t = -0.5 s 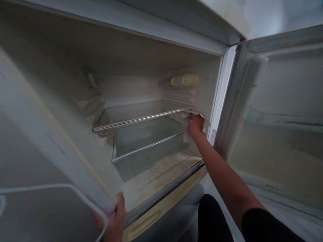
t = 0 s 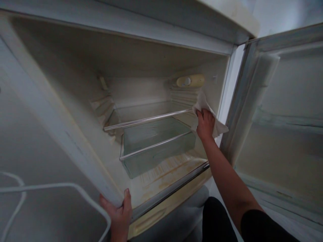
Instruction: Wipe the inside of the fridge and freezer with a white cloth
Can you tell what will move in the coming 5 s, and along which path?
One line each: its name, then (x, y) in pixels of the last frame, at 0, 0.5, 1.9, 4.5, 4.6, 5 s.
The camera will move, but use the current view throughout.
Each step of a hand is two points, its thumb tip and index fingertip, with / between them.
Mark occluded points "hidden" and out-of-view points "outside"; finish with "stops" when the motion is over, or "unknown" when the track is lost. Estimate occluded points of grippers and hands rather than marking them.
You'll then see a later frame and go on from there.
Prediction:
white cloth: (208, 114) (194, 126) (151, 148) hidden (177, 128) (145, 146)
right hand: (200, 119)/(197, 111) (188, 124)/(185, 120) (142, 144)/(138, 142) unknown

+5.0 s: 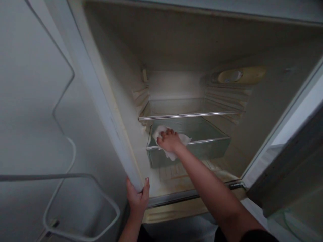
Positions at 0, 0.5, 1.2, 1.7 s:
white cloth: (169, 141) (176, 143) (146, 151) (157, 179)
left hand: (147, 179)/(131, 172) (147, 179)/(133, 173) (139, 186)/(131, 174) (145, 182)/(131, 175)
right hand: (157, 138)/(161, 134) (167, 145)/(170, 136) (138, 157)/(135, 143) (159, 190)/(159, 180)

